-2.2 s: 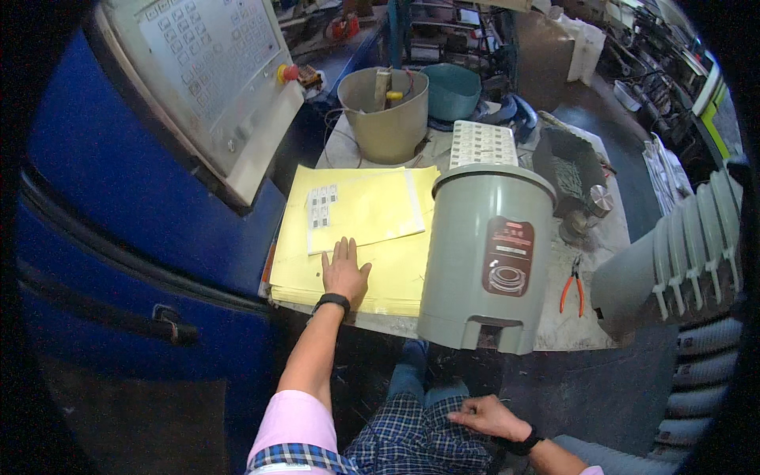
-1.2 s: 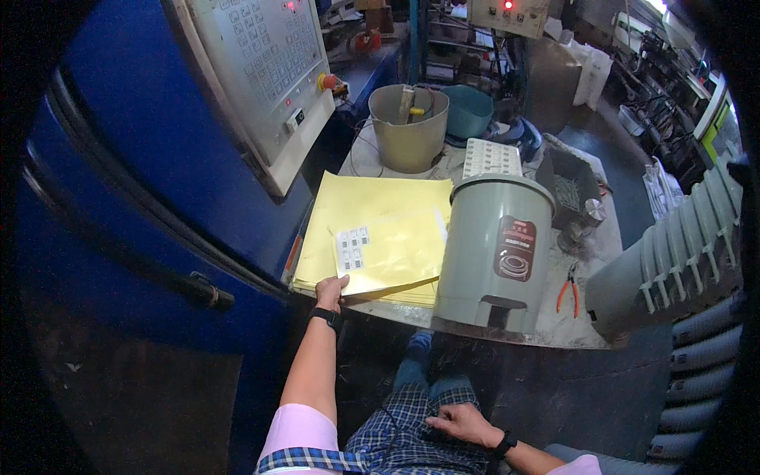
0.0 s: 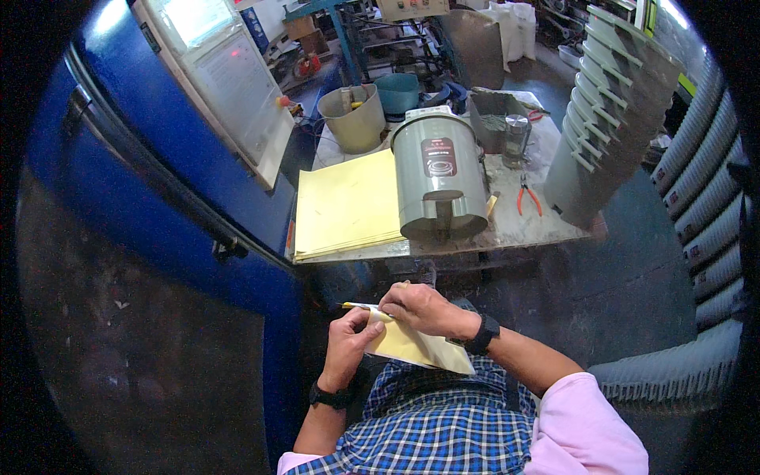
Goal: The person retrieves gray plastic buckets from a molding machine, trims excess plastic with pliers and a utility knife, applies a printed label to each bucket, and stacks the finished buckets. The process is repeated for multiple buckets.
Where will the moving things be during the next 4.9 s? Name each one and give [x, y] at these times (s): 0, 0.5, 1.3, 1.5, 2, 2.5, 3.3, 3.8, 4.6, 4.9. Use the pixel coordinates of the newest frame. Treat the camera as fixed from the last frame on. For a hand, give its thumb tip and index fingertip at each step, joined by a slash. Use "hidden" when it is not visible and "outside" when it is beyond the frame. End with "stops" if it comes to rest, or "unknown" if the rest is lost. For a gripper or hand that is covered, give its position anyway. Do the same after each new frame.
gray bucket with brown label: [438, 178] [438, 178] [438, 178] [438, 178] [438, 178] [445, 183] [393, 163] hidden [640, 11] [641, 25]
yellow sheet of barcode stickers: [410, 342] [396, 298] [374, 218] stops
small white barcode sticker: [380, 313] [423, 264] hidden hidden hidden hidden hidden hidden hidden hidden
left hand: [382, 324]/[384, 321] [352, 311]/[353, 309] [291, 207]/[282, 209] [385, 231]/[372, 197] [402, 181]/[400, 165] [427, 106]/[419, 125] [276, 106]/[270, 105] [174, 191]/[178, 194] [184, 202]/[192, 212] [183, 202]/[190, 212]
right hand: [385, 311]/[386, 308] [443, 261]/[437, 264] [476, 245]/[473, 242] [469, 239]/[468, 233] [477, 271]/[474, 265] [516, 254]/[510, 253] [426, 112]/[423, 103] unknown

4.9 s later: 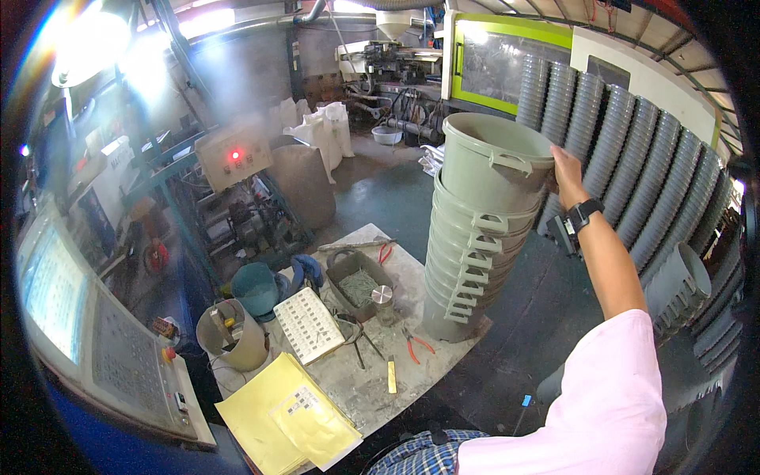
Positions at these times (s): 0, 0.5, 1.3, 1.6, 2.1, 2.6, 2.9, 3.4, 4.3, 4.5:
gray bucket with brown label: [494, 164] [492, 168] [470, 181] [470, 181] [470, 181] [470, 181] hidden hidden hidden hidden
right hand: [551, 143]/[547, 148] [556, 161]/[547, 168] [436, 307]/[436, 294] [435, 289]/[435, 277] [433, 259]/[433, 244] [366, 255]/[360, 240] [226, 445]/[221, 457] unknown

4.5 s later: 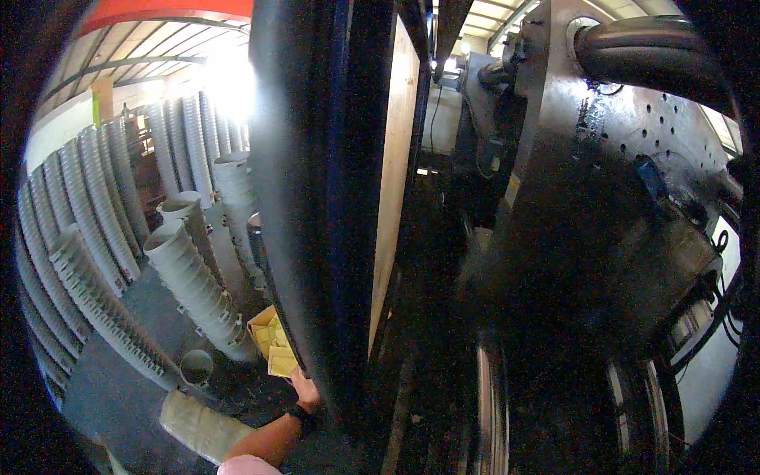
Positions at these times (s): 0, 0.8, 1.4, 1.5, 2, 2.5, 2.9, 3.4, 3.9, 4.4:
blue sliding machine door with black handle: [315, 237] [339, 242] [377, 283] [368, 296] [339, 308] outside outside hidden outside outside
left hand: [324, 365]/[319, 364] [329, 347]/[327, 354] [346, 354]/[340, 362] [343, 359]/[338, 368] [284, 427]/[291, 426] outside unknown

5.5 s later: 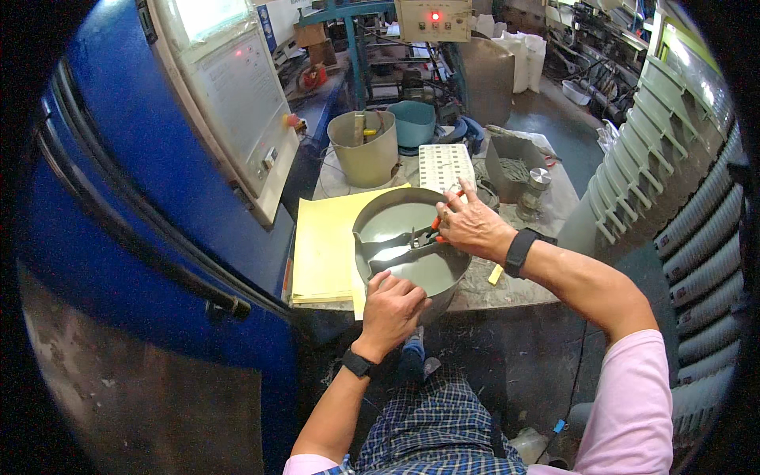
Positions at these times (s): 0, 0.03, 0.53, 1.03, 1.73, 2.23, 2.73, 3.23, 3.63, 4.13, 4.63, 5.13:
plain gray bucket: [411, 252] [410, 252] [408, 251] [408, 251] [408, 251] [408, 251] [418, 257] [495, 348] [497, 401] [466, 405] [468, 407] [478, 404]
orange-handled pliers: [435, 230] [434, 230] [426, 235] [493, 316] [524, 295] [533, 238] stops
yellow utility knife: [495, 274] [495, 274] [495, 274] [495, 274] [495, 274] [500, 257] [484, 244] [545, 308] [584, 354] [531, 390] [503, 416] [558, 322]
left hand: [428, 302]/[419, 300] [428, 302]/[420, 299] [404, 226]/[407, 220] [436, 369]/[437, 358] [332, 290]/[334, 278] [367, 351]/[366, 346] [371, 340]/[370, 335] [416, 367]/[412, 348] [446, 438]/[442, 417] [447, 464]/[447, 452] [445, 470]/[445, 462] [441, 472]/[460, 462]
right hand: [447, 235]/[447, 222] [444, 235]/[446, 220] [440, 235]/[447, 227] [500, 326]/[502, 327] [518, 305]/[524, 303] [493, 268]/[501, 266] [474, 263]/[476, 246] [554, 360]/[550, 351] [572, 352]/[571, 337] [534, 400]/[527, 388] [506, 427]/[510, 408] [557, 333]/[559, 319]

